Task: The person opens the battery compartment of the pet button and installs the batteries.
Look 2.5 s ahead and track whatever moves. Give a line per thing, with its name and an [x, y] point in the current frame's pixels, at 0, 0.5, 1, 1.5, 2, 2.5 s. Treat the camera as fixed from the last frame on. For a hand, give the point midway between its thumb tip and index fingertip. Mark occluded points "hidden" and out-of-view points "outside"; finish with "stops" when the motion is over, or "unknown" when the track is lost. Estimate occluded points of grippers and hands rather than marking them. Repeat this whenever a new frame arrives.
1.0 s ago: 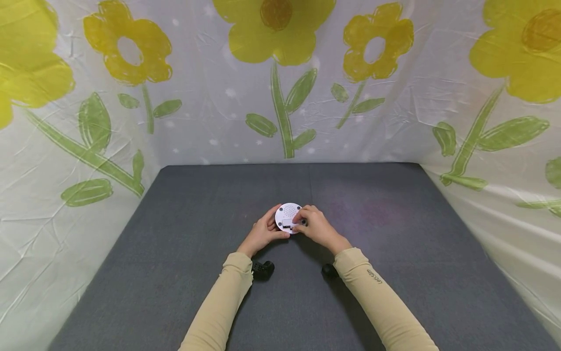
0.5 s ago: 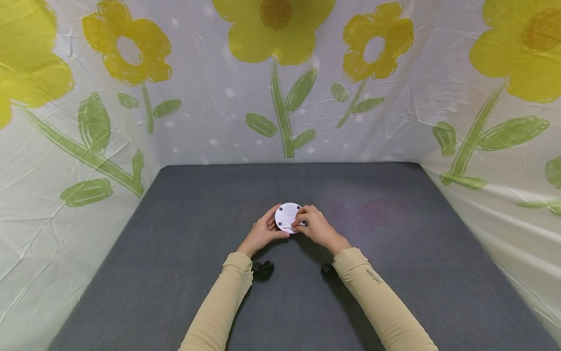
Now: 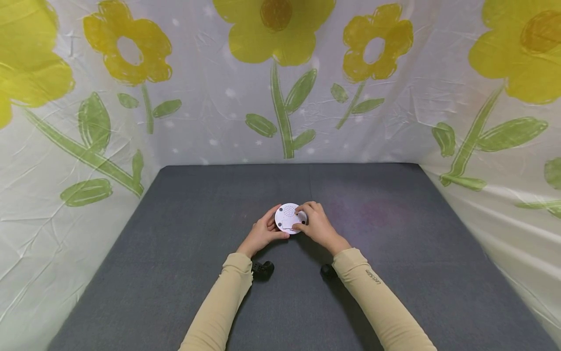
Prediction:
round blue and white pet button: [290, 218] [289, 218] [290, 218] [292, 214] [298, 197] [299, 203]
left hand: [280, 219] [280, 219] [279, 219] [281, 217] [283, 196] [289, 205]
right hand: [290, 219] [292, 216] [293, 214] [296, 210] [304, 197] [302, 204]

